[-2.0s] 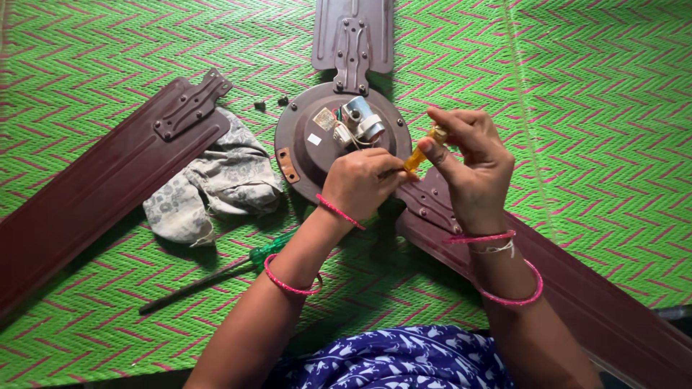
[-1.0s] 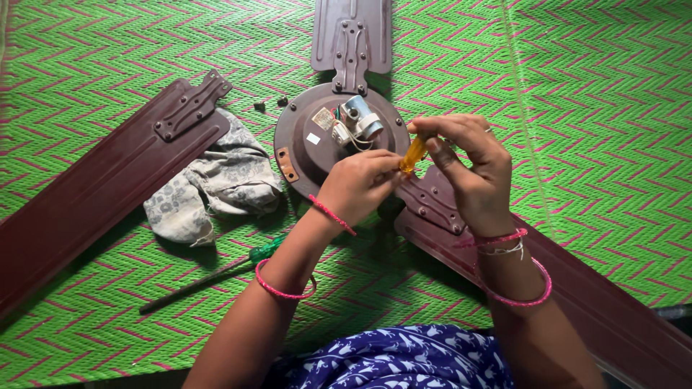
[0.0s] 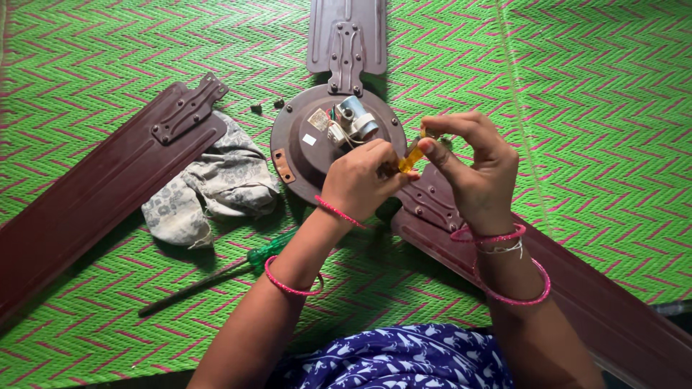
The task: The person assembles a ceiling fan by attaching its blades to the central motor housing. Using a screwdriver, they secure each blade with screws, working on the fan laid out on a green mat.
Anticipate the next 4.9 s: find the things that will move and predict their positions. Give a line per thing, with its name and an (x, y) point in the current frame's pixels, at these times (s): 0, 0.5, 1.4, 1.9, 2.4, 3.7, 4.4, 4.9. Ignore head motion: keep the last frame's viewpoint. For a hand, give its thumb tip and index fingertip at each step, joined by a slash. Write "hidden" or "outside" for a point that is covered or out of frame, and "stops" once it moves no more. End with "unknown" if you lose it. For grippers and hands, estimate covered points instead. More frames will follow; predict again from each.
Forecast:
yellow screwdriver: (413, 155) (405, 144) (400, 152) (385, 159) (384, 152) (400, 161) (385, 169) hidden
left hand: (419, 177)/(389, 167) (413, 168)/(392, 159) (405, 175)/(398, 161) (406, 164)/(385, 158) (396, 165)/(384, 154) (409, 174)/(417, 127) (420, 168)/(401, 132) (395, 163)/(414, 118)
right hand: (421, 146)/(429, 122) (422, 166)/(411, 146) (397, 178)/(412, 123) (398, 176)/(410, 124) (395, 177)/(411, 125) (396, 178)/(401, 136) (399, 180)/(397, 140) (392, 177)/(399, 139)

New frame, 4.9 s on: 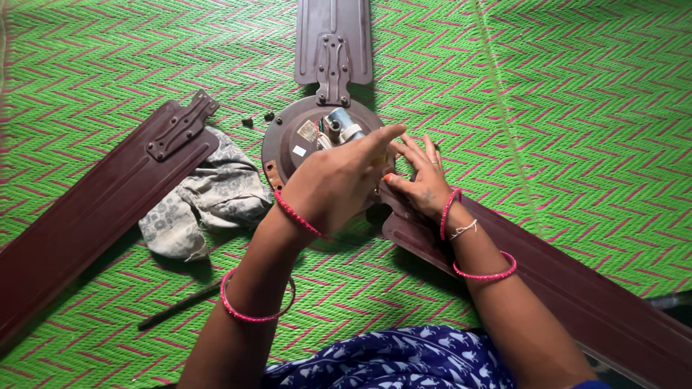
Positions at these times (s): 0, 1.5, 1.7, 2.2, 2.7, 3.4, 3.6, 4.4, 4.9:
yellow screwdriver: hidden (355, 147) (349, 141) (368, 185) (359, 174) (355, 174) (361, 178) (380, 171) (377, 169)
left hand: (384, 168)/(400, 122) (384, 156)/(358, 150) (354, 152)/(345, 139) (363, 198)/(360, 177) (359, 188)/(360, 167) (355, 191)/(360, 160) (361, 191)/(365, 156) (369, 189)/(373, 162) (367, 188)/(376, 162)
right hand: (387, 181)/(392, 143) (384, 181)/(386, 143) (383, 179)/(383, 152) (398, 182)/(391, 162) (379, 195)/(387, 186) (381, 197)/(386, 186) (382, 196)/(391, 185) (384, 198)/(392, 186) (380, 198)/(385, 186)

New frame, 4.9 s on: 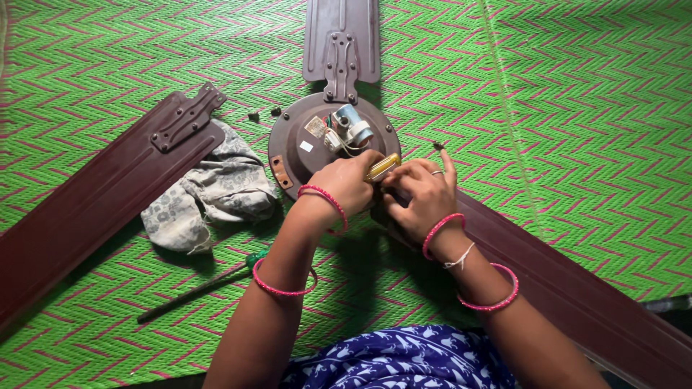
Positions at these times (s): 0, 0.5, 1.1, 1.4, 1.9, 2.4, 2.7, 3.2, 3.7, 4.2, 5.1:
yellow screwdriver: (381, 169) (380, 169) (381, 167) (380, 168) (379, 167) (380, 166) (380, 166) (380, 166) (376, 166) (370, 168) (313, 96)
maroon fan blade: (551, 286) (551, 286) (551, 286) (551, 286) (551, 286) (551, 286) (551, 286) (551, 286) (551, 286) (537, 288) (550, 225)
small dark screw: (383, 189) (381, 187) (382, 186) hidden hidden hidden hidden hidden (407, 137) stops
left hand: (371, 187)/(380, 162) (372, 184)/(383, 162) (377, 187)/(381, 164) (373, 184)/(382, 161) (374, 182)/(383, 161) (378, 181)/(383, 162) (376, 180)/(383, 161) (375, 180)/(382, 160) (363, 180)/(378, 163) (356, 185)/(373, 161) (326, 106)/(331, 95)
right hand: (383, 198)/(389, 186) (382, 197)/(392, 184) (382, 195)/(393, 185) (389, 196)/(386, 185) (388, 197)/(387, 187) (385, 195)/(390, 183) (384, 193)/(388, 184) (385, 195)/(387, 183) (449, 151)/(453, 139) (446, 189)/(453, 190) (473, 111)/(483, 93)

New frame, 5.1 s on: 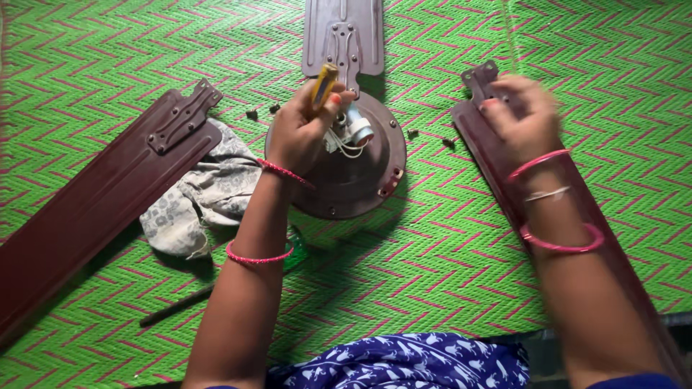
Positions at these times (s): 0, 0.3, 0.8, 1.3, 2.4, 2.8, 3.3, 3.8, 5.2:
yellow screwdriver: (322, 90) (311, 72) (311, 90) (338, 153) (380, 95) (385, 96) (385, 97) (384, 88) (380, 104)
fan motor housing with attached blade: (336, 152) (339, 151) (349, 155) (386, 210) (400, 221) stops
left hand: (335, 100)/(340, 89) (321, 88)/(316, 83) (313, 102)/(304, 98) (330, 171)/(322, 172) (395, 110)/(381, 111) (402, 115)/(383, 116) (394, 122)/(380, 122) (396, 111)/(383, 102) (398, 122)/(382, 114)
right hand: (487, 103)/(498, 85) (388, 125)/(391, 103) (392, 115)/(391, 100) (407, 152)/(398, 143) (377, 111)/(372, 65) (378, 107)/(371, 56) (377, 105)/(370, 61) (378, 90)/(376, 45) (381, 101)/(364, 69)

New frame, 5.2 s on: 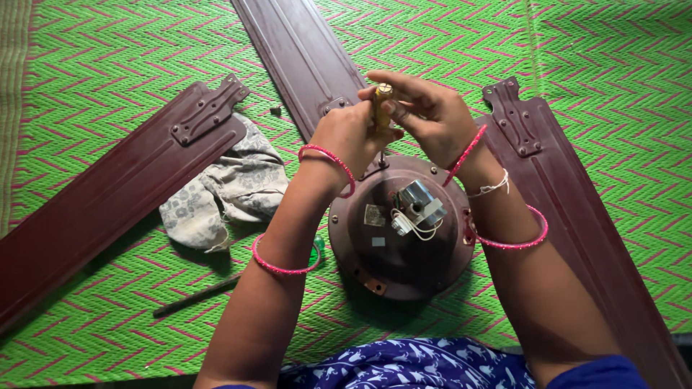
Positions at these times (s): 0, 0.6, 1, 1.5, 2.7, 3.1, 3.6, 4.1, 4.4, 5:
left hand: (398, 128)/(383, 120) (396, 132)/(386, 130) (387, 139)/(395, 133) (387, 140)/(393, 134) (394, 136)/(383, 113) (393, 142)/(388, 130) (388, 143)/(395, 129) (382, 141)/(385, 133) (384, 140)/(388, 128) (389, 138)/(389, 129)
right hand: (384, 107)/(369, 75) (387, 108)/(386, 84) (388, 110)/(395, 85) (378, 109)/(402, 98) (386, 121)/(371, 73) (386, 119)/(376, 100) (383, 112)/(382, 94) (378, 110)/(394, 95) (372, 106)/(396, 93) (381, 110)/(395, 93)

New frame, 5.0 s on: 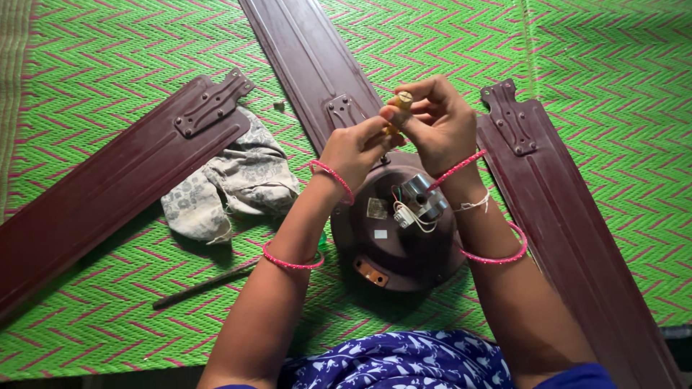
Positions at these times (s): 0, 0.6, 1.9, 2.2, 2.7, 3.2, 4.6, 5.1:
yellow screwdriver: (396, 119) (401, 115) (409, 118) (413, 121) (417, 117) (412, 117) (390, 115) (400, 119)
fan motor housing with attached blade: (401, 219) (401, 219) (401, 219) (401, 219) (409, 231) (409, 232) (405, 229) (405, 229)
left hand: (395, 139)/(395, 129) (395, 137)/(396, 124) (391, 150)/(395, 142) (397, 145)/(395, 137) (371, 160)/(375, 148) (376, 160)/(376, 150) (394, 153)/(390, 147) (390, 149)/(391, 138)
right hand: (389, 110)/(403, 94) (394, 102)/(393, 88) (378, 104)/(391, 131) (390, 103)/(393, 122) (396, 105)/(426, 128) (384, 102)/(412, 128) (368, 78)/(390, 116) (410, 62)/(412, 105)

